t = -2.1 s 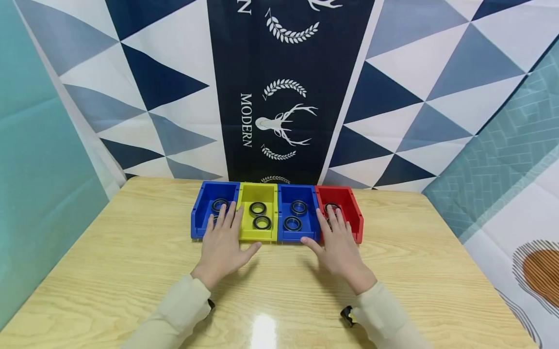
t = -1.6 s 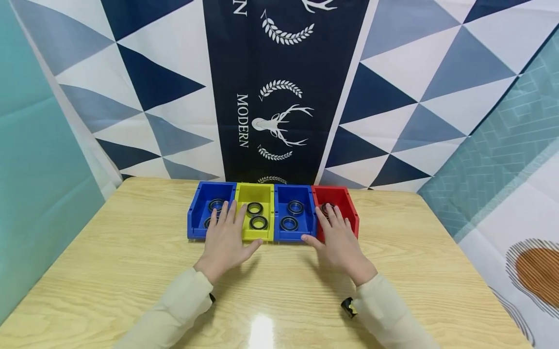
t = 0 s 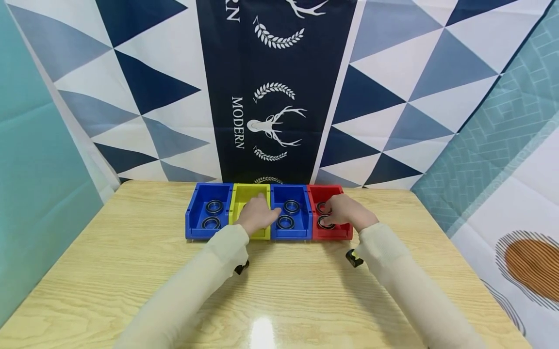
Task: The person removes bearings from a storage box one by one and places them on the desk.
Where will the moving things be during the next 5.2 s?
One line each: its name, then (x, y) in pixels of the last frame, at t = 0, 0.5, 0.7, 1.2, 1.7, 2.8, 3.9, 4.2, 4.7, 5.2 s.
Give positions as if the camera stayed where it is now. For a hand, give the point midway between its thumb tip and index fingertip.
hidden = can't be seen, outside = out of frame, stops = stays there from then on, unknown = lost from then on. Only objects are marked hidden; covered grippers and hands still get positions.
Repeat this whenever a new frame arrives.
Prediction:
left hand: (280, 203) (284, 213) stops

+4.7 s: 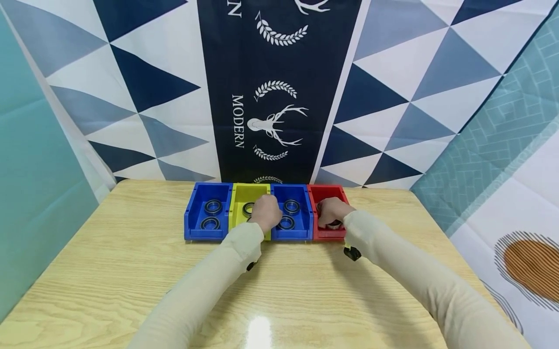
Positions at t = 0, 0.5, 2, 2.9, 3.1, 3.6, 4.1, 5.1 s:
black and silver ring bearing: (333, 224) hidden (332, 223) (337, 235) (337, 238) (336, 246) (337, 257) (336, 260)
right hand: (333, 223) (330, 218) (334, 223) (339, 237) (339, 240) (337, 249) (340, 259) (339, 264)

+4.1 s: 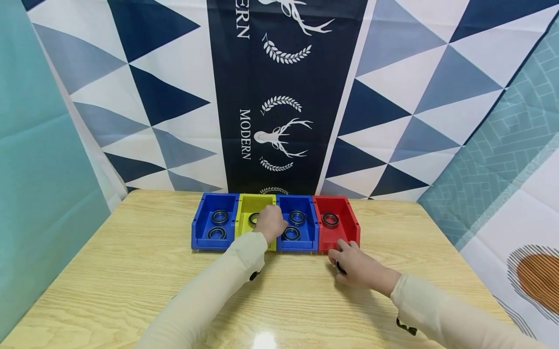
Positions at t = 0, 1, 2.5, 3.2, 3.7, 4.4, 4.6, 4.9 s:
right hand: (344, 269) (344, 275) (351, 276) (348, 263) (343, 251) (343, 242) (343, 239) (339, 233)

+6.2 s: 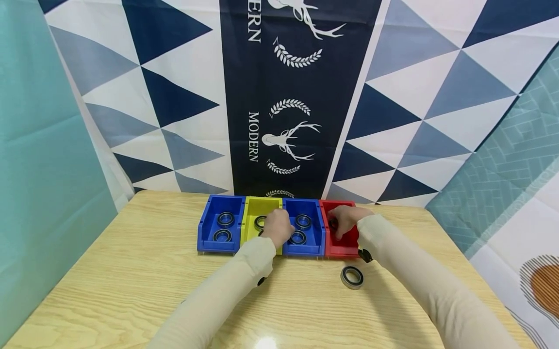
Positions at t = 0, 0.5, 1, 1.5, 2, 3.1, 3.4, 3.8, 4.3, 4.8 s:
black and silver ring bearing: (335, 224) (335, 226) (334, 228) (332, 228) (333, 227) (342, 234) (345, 240) (349, 251) (351, 265) (360, 287)
right hand: (341, 232) (338, 232) (335, 228) (335, 226) (335, 224) (345, 236) (349, 243) (352, 254) (352, 268) (361, 291)

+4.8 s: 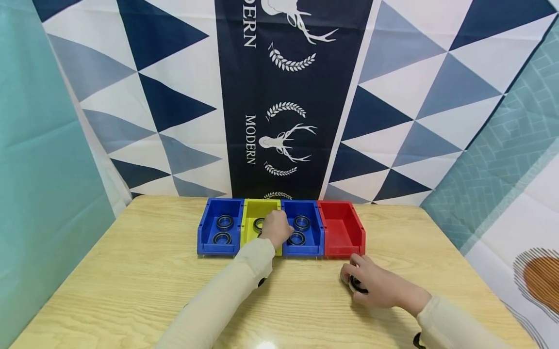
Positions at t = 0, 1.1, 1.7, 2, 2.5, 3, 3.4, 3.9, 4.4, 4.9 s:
black and silver ring bearing: (358, 284) (361, 304) stops
left hand: (297, 229) (297, 229) (293, 228) (276, 220) (257, 222) stops
right hand: (359, 288) (360, 307) (365, 312) (360, 299) (339, 262) (320, 242) (312, 236) (304, 230) (299, 236) (298, 235)

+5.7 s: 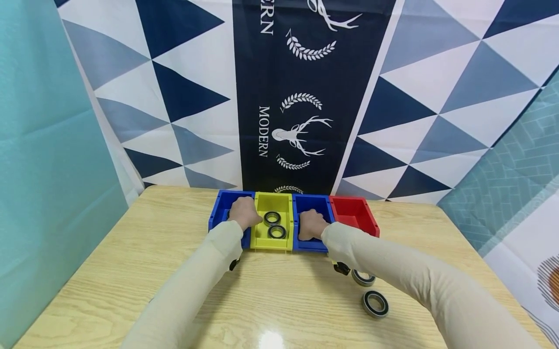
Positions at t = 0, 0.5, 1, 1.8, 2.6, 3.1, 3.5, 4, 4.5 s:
black and silver ring bearing: hidden hidden (303, 227) (309, 231) (311, 246) (319, 258) (318, 265) (314, 270) (314, 271)
right hand: (309, 231) (307, 224) (307, 227) (311, 233) (313, 251) (322, 261) (323, 268) (319, 278) (319, 279)

